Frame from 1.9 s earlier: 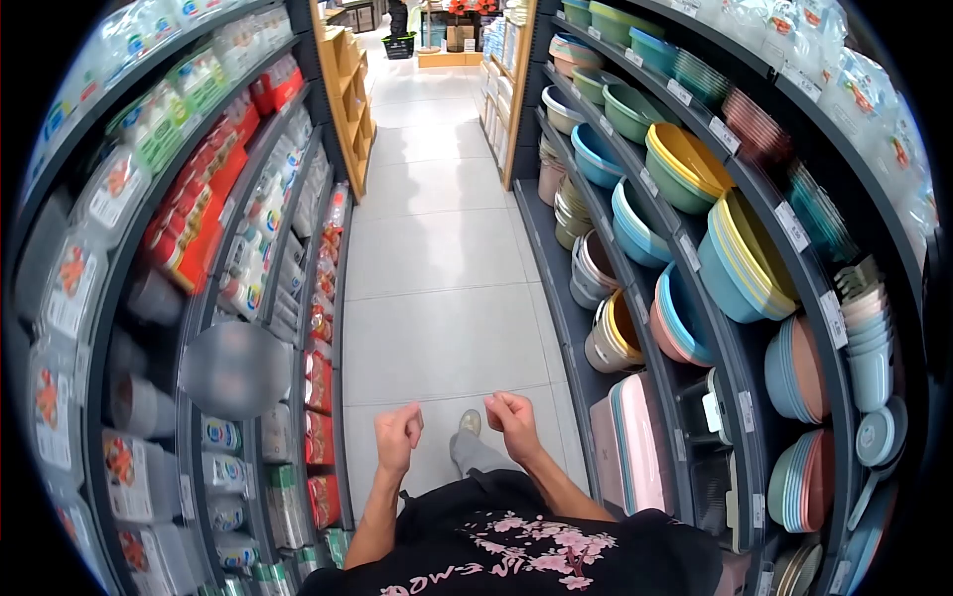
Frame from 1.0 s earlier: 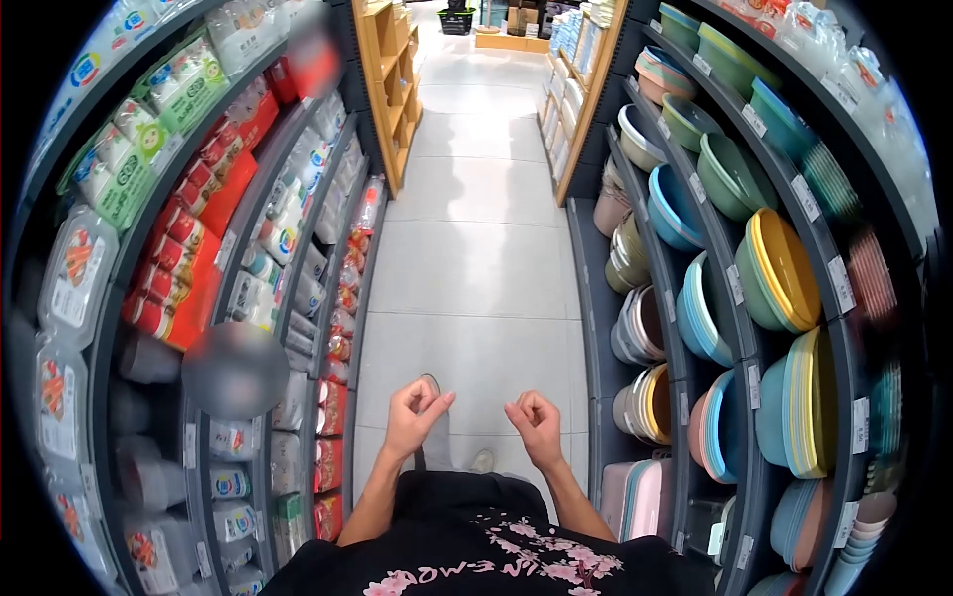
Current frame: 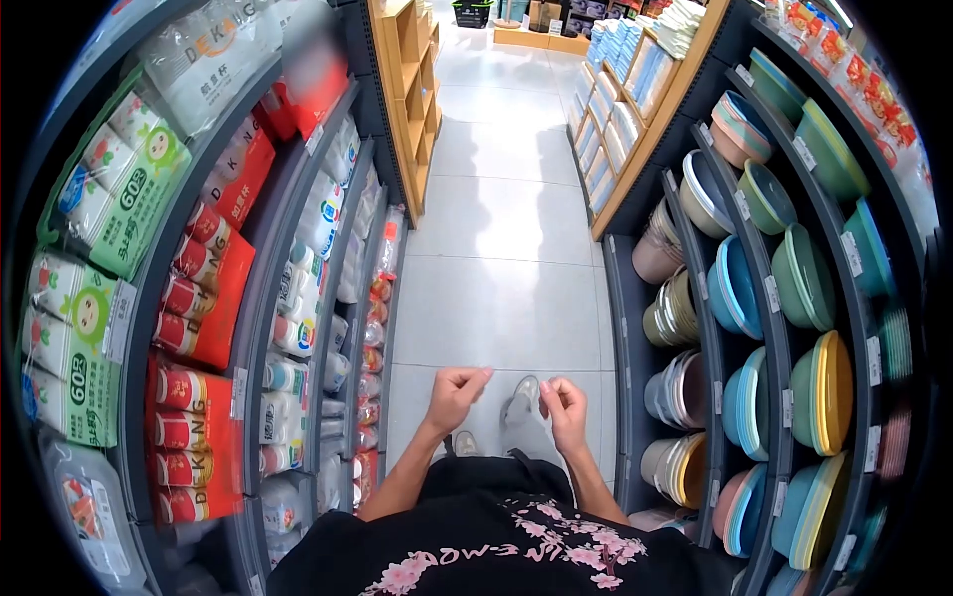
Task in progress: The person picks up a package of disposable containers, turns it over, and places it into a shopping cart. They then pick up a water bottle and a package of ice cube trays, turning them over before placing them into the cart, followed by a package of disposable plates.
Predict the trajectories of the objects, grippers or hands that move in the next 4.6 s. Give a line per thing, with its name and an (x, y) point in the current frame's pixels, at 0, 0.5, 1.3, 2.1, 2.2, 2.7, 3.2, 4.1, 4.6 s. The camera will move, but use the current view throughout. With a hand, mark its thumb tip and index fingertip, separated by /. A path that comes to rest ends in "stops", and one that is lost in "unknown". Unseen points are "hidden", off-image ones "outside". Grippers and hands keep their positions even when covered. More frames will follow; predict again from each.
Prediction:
left hand: (490, 371)/(472, 398) (606, 257)/(604, 255) (585, 147)/(584, 150) (538, 92)/(537, 96) (542, 92)/(541, 95) (570, 90)/(568, 94) (566, 89)/(564, 92) (501, 63)/(499, 66) (496, 51)/(486, 53)
right hand: (546, 383)/(555, 407) (617, 267)/(630, 286) (596, 157)/(591, 160) (547, 94)/(544, 99) (550, 91)/(547, 96) (571, 90)/(568, 94) (567, 88)/(565, 92) (506, 62)/(502, 64) (501, 55)/(488, 54)

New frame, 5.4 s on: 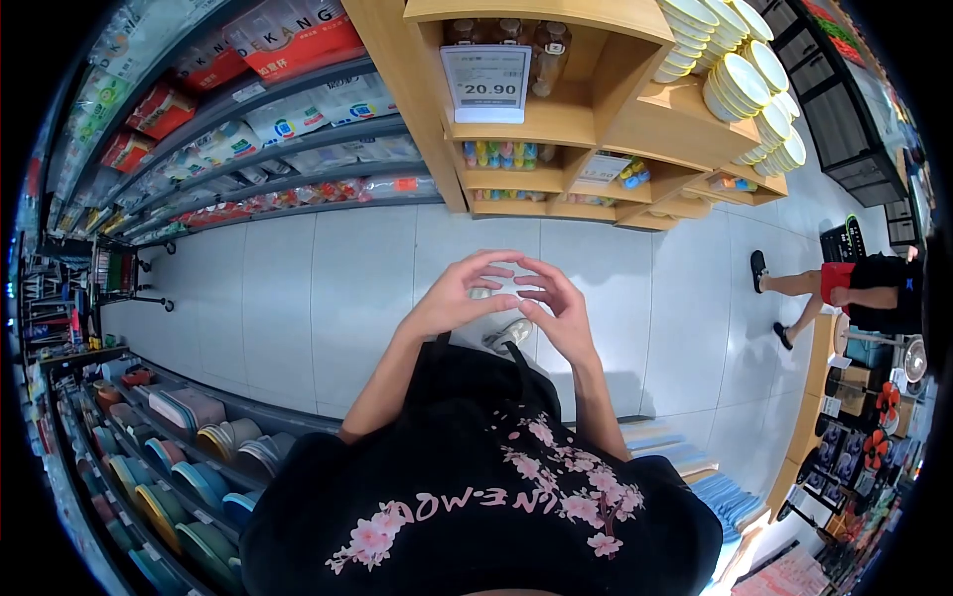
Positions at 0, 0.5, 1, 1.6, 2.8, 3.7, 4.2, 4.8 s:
clear water bottle with brown lid: (549, 58) (549, 58) (549, 58) (577, 69) (643, 229) (529, 244) (498, 264) (463, 303)
left hand: (515, 306)/(521, 257) (533, 206)/(536, 176) (514, 142)/(515, 134) (506, 159)/(503, 152) (598, 293)/(548, 230) (485, 315)/(427, 249) (479, 328)/(433, 258) (503, 337)/(454, 246)
right hand: (521, 307)/(527, 263) (541, 207)/(542, 179) (557, 87)/(573, 77) (559, 80)/(587, 66) (694, 229)/(651, 192) (635, 237)/(579, 186) (524, 288)/(543, 197) (457, 362)/(508, 228)

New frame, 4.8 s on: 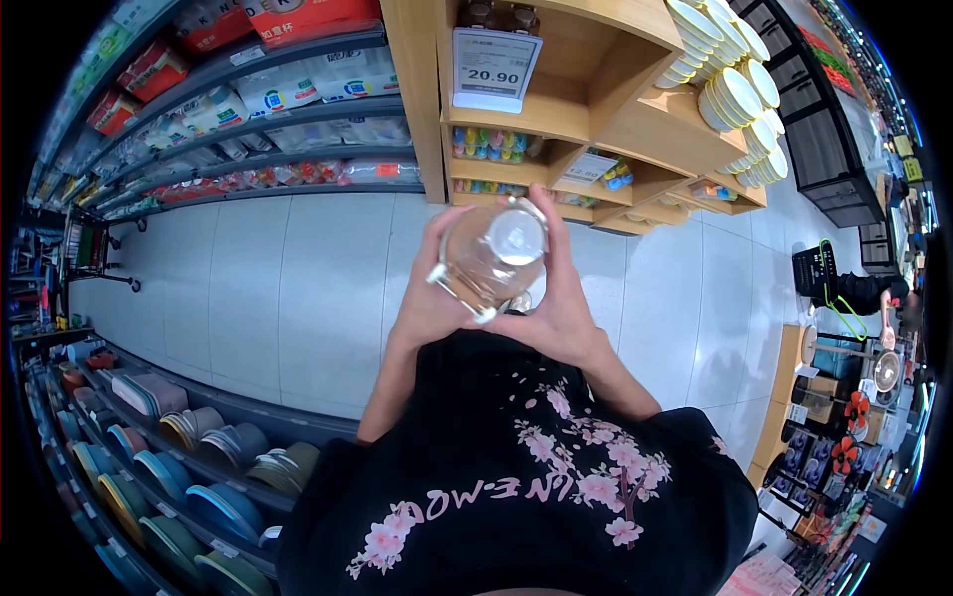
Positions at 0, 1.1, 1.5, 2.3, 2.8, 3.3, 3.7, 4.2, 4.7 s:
clear water bottle with brown lid: (491, 256) (434, 239) (406, 244) (437, 259) (432, 261) (452, 250) (533, 281) (538, 308) (542, 325)
pink, yellow and blue ice pop mold tray: (517, 148) (517, 148) (517, 148) (507, 148) (517, 152) (540, 186) (588, 224) (618, 246) (602, 254)
left hand: (515, 305)/(470, 208) (457, 278)/(429, 211) (434, 276)/(408, 232) (461, 284)/(444, 261) (453, 289)/(443, 267) (477, 285)/(460, 251) (516, 314)/(522, 244) (492, 347)/(533, 243) (478, 379)/(547, 269)
right hand: (473, 326)/(536, 189) (472, 309)/(481, 223) (510, 191)/(500, 186) (514, 137)/(517, 141) (522, 146)/(521, 149) (556, 190)/(557, 191) (607, 249)/(616, 222) (601, 292)/(665, 248) (587, 301)/(660, 242)

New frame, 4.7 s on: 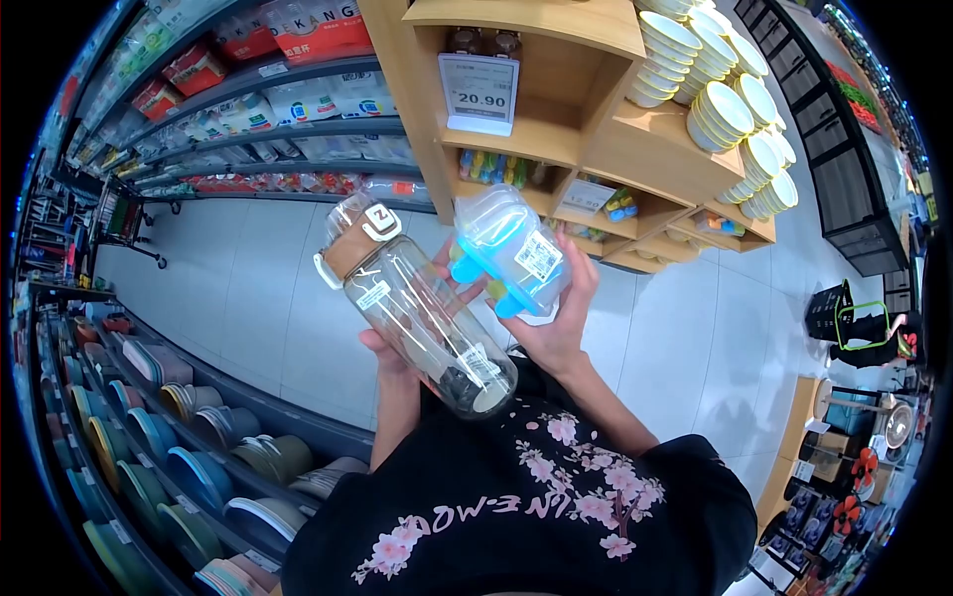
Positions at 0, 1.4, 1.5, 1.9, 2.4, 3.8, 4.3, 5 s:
clear water bottle with brown lid: (418, 310) (431, 356) (414, 355) (316, 343) (192, 381) (132, 252) (106, 272) (95, 245)
pink, yellow and blue ice pop mold tray: (509, 255) (489, 295) (470, 294) (349, 279) (194, 323) (139, 220) (112, 241) (99, 224)
left hand: (350, 345)/(442, 263) (384, 388)/(441, 321) (368, 384)/(422, 323) (276, 370)/(334, 310) (174, 402)/(200, 350) (122, 255)/(138, 247) (98, 276)/(111, 266) (90, 248)/(97, 242)
right hand: (499, 304)/(570, 243) (515, 315)/(511, 292) (490, 320)/(496, 290) (374, 304)/(403, 266) (213, 328)/(221, 287) (149, 215)/(158, 205) (114, 235)/(123, 226) (102, 218)/(108, 215)

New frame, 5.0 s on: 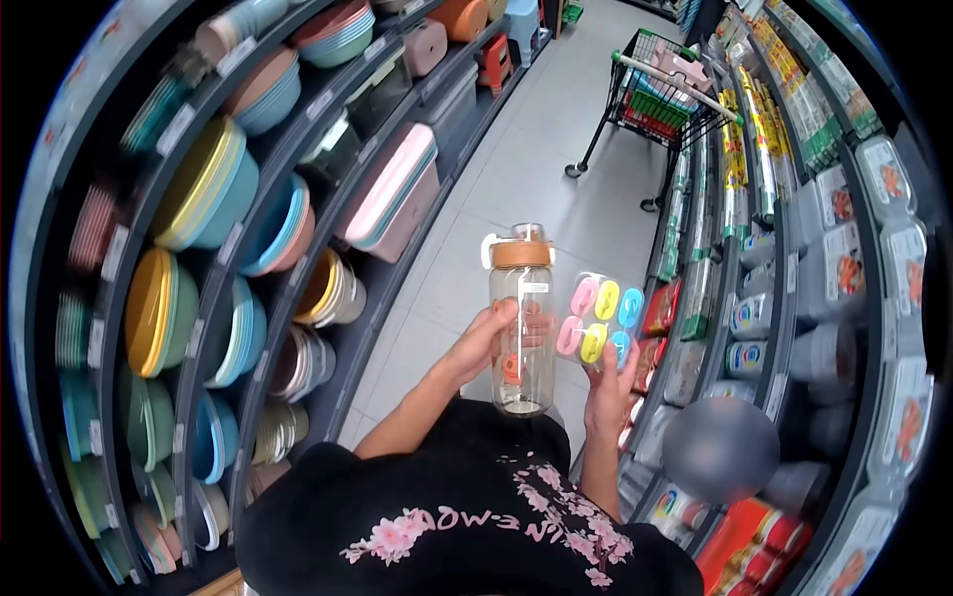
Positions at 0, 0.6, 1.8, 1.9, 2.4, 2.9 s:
clear water bottle with brown lid: (521, 322) (524, 133) outside outside (654, 31) (663, 47)
pink, yellow and blue ice pop mold tray: (600, 322) (579, 131) (644, 12) (647, 15) (646, 16) (661, 28)
left hand: (515, 301)/(541, 307) (512, 116)/(537, 133) outside outside (663, 32)/(658, 29) (667, 49)/(667, 48)
right hand: (614, 344)/(624, 330) (594, 135)/(603, 138) (641, 10)/(657, 21) (643, 14)/(661, 23) (637, 15)/(656, 21) (653, 26)/(667, 32)

